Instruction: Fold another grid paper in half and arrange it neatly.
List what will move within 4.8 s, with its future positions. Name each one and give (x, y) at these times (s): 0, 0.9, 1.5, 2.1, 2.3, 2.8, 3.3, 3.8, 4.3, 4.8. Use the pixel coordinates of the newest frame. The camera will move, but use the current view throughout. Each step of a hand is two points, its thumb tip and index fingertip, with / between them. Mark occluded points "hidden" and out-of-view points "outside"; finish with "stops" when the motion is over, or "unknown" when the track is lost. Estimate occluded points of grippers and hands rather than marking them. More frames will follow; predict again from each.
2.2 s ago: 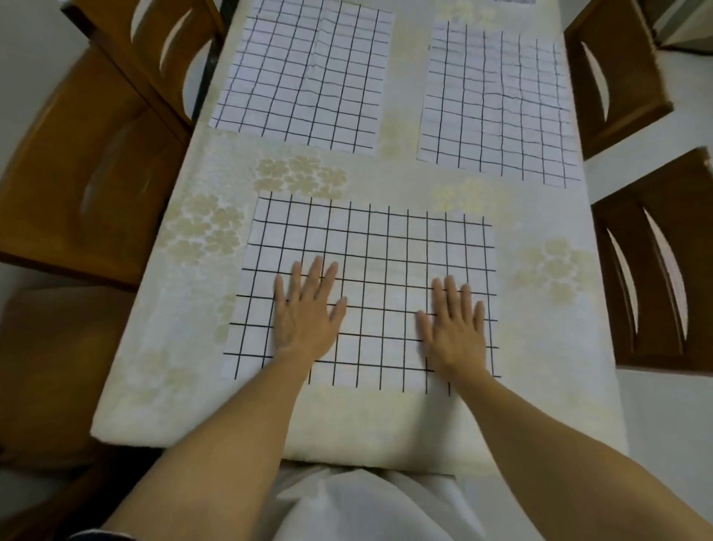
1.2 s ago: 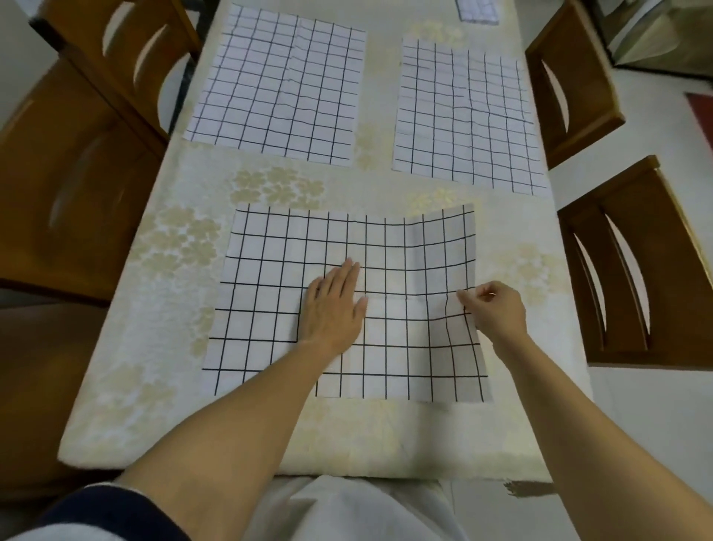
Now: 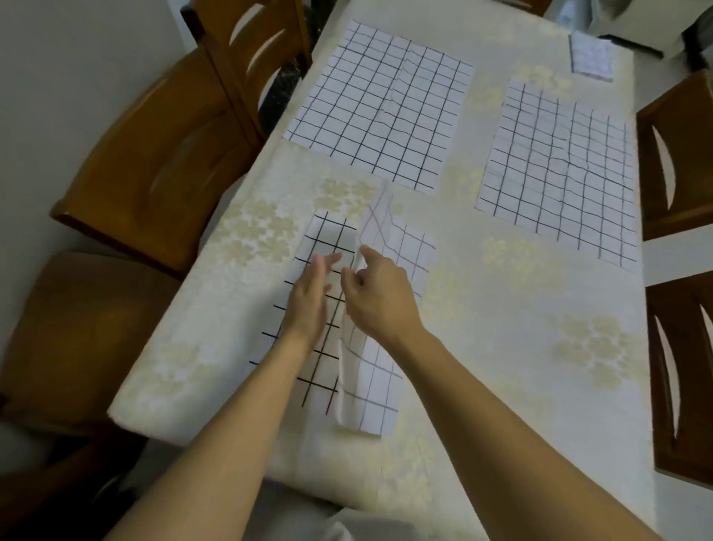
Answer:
white grid paper sheet: (359, 323) (345, 321) (342, 320) (344, 318) (350, 317) stops
left hand: (322, 252)/(345, 258) (290, 282)/(290, 282) (291, 292)/(281, 273) (291, 291)/(289, 277) (305, 279)/(291, 257) (405, 359)/(394, 314) (379, 356)/(402, 325) (405, 358)/(397, 324) (396, 365)/(386, 328) (405, 363)/(397, 323)
right hand: (349, 263)/(357, 259) (370, 337)/(384, 299) (367, 340)/(381, 301) (376, 337)/(389, 299) (388, 325)/(400, 291) (413, 309)/(412, 283) (422, 274)/(424, 250) (411, 318)/(413, 290) (410, 313)/(416, 285) (408, 291)/(412, 263)

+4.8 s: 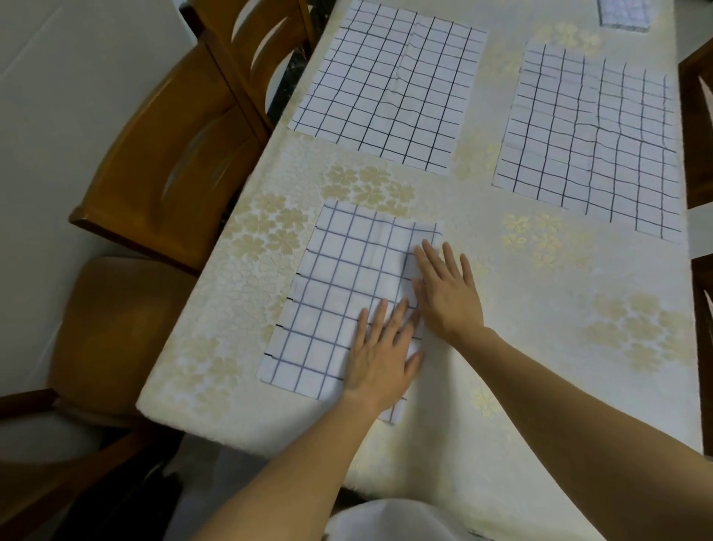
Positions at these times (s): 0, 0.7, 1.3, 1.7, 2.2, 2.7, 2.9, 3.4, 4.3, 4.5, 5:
white grid paper sheet: (356, 307) (356, 307) (356, 307) (366, 305) (393, 329) (445, 338) (442, 337) (438, 329) stops
left hand: (419, 351)/(410, 310) (381, 319)/(378, 283) (368, 301)/(352, 260) (423, 314)/(443, 296) (432, 281)/(429, 276) (408, 265)/(402, 259) (398, 258)/(395, 253) (418, 255)/(421, 233) (437, 305)/(431, 269) (415, 307)/(409, 269) (447, 307)/(441, 267)
right hand: (419, 277)/(422, 248) (411, 248)/(422, 216) (430, 253)/(452, 227) (411, 338)/(424, 355) (441, 349)/(454, 356) (495, 282)/(506, 291) (494, 282)/(501, 285) (498, 270)/(508, 247) (437, 313)/(448, 284) (454, 325)/(474, 293) (538, 330)/(552, 317)

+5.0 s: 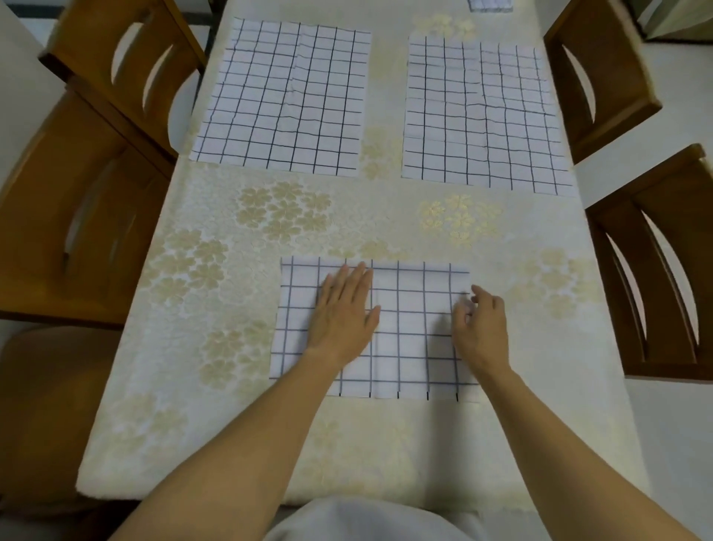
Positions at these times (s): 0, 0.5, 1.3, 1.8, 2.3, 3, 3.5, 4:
white grid paper sheet: (373, 328) (373, 328) (373, 327) (371, 327) (330, 328) (307, 331) (316, 329) (318, 326)
left hand: (376, 302)/(364, 265) (388, 300)/(373, 262) (375, 297)/(366, 263) (366, 296)/(359, 263) (361, 302)/(358, 262) (274, 278)/(291, 276) (284, 288)/(268, 271) (336, 303)/(330, 278)
right hand: (462, 303)/(474, 288) (464, 299)/(470, 321) (457, 314)/(467, 339) (451, 304)/(450, 300) (362, 297)/(360, 266) (310, 306)/(323, 268) (343, 323)/(348, 289) (343, 322)/(353, 292)

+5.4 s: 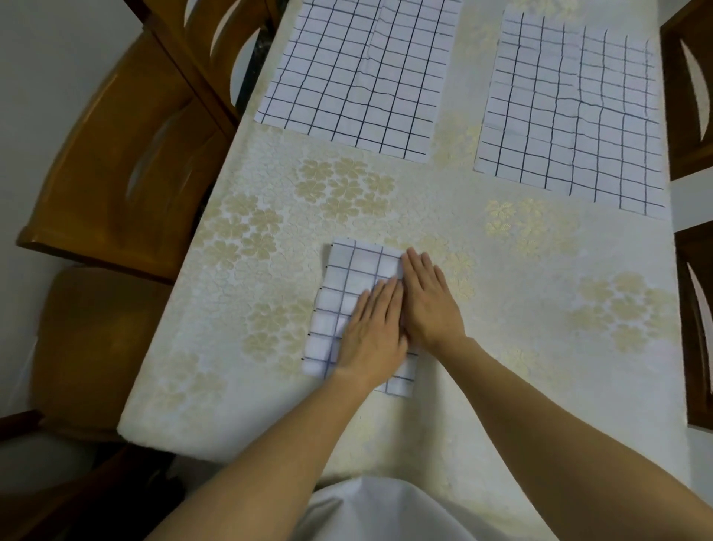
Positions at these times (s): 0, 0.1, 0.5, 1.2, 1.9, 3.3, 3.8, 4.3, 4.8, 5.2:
white grid paper sheet: (367, 317) (367, 317) (367, 317) (367, 317) (367, 317) (414, 314) (424, 316) (412, 322) (422, 320) (422, 320)
left hand: (402, 326)/(392, 282) (413, 335)/(392, 288) (410, 335)/(399, 293) (373, 274)/(364, 236) (425, 356)/(397, 301) (380, 253)/(380, 264) (346, 311)/(345, 304) (388, 269)/(377, 266) (376, 255)/(365, 228) (394, 303)/(394, 266)
right hand: (402, 288)/(408, 256) (407, 288)/(414, 254) (423, 268)/(435, 233) (385, 292)/(408, 255) (405, 284)/(413, 248) (445, 271)/(449, 284) (438, 260)/(447, 269) (417, 270)/(423, 266) (465, 261)/(473, 243) (415, 303)/(421, 273)

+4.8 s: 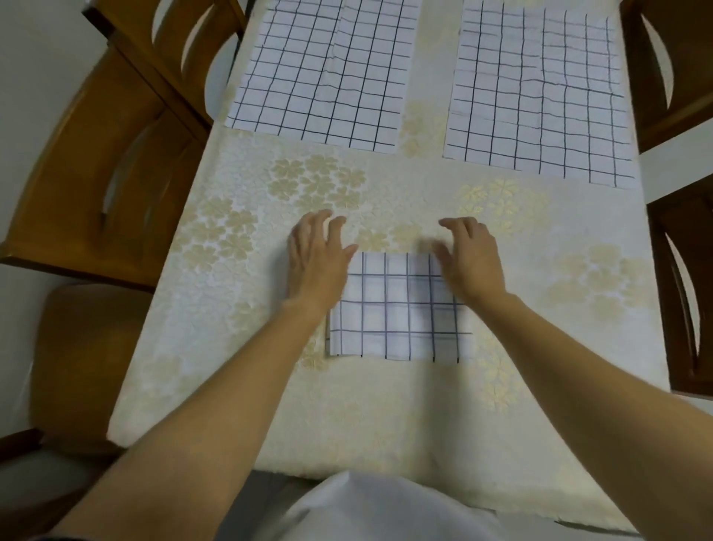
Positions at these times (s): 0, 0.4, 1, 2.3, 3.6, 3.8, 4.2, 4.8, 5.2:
white grid paper sheet: (401, 307) (401, 307) (401, 307) (402, 306) (362, 305) stops
left hand: (349, 245)/(337, 219) (372, 292)/(369, 255) (376, 277)/(371, 239) (390, 291)/(384, 253) (341, 263)/(337, 284) (342, 261)/(331, 282) (339, 262)/(334, 277) (350, 279)/(348, 259) (366, 289)/(357, 256)
right hand: (437, 245)/(445, 226) (391, 289)/(396, 261) (397, 275)/(405, 244) (451, 293)/(456, 317) (334, 309)/(349, 273) (371, 303)/(377, 272) (372, 308)/(384, 272) (367, 311)/(380, 272) (376, 302)/(382, 269)

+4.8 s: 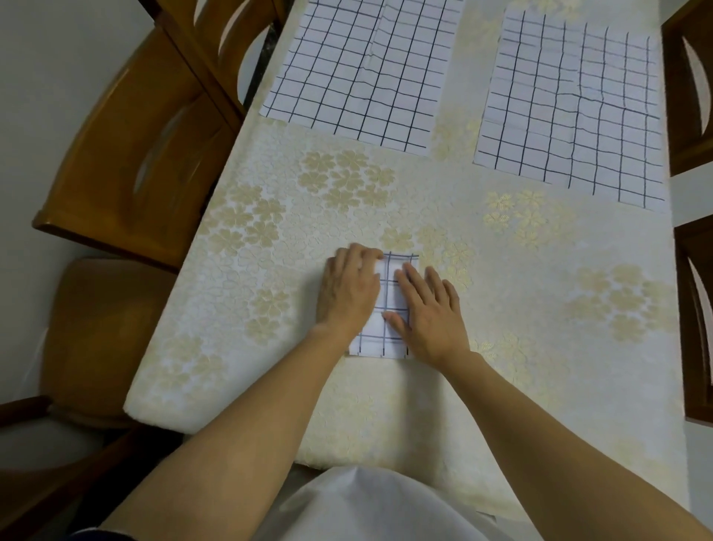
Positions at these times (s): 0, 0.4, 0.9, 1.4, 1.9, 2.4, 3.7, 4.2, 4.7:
white grid paper sheet: (381, 303) (381, 303) (381, 303) (381, 303) (381, 303) (381, 303) (381, 303) (374, 310) (393, 321)
left hand: (373, 277)/(374, 257) (389, 288)/(382, 255) (407, 307)/(386, 257) (417, 344)/(384, 270) (410, 311)/(404, 265) (392, 333)/(373, 250) (377, 338)/(373, 258) (407, 288)/(417, 272) (407, 274)/(400, 276)
right hand: (388, 310)/(402, 273) (397, 301)/(404, 269) (405, 284)/(414, 249) (403, 340)/(411, 251) (405, 304)/(412, 262) (409, 346)/(410, 257) (401, 340)/(420, 272) (403, 314)/(415, 315) (422, 305)/(432, 304)

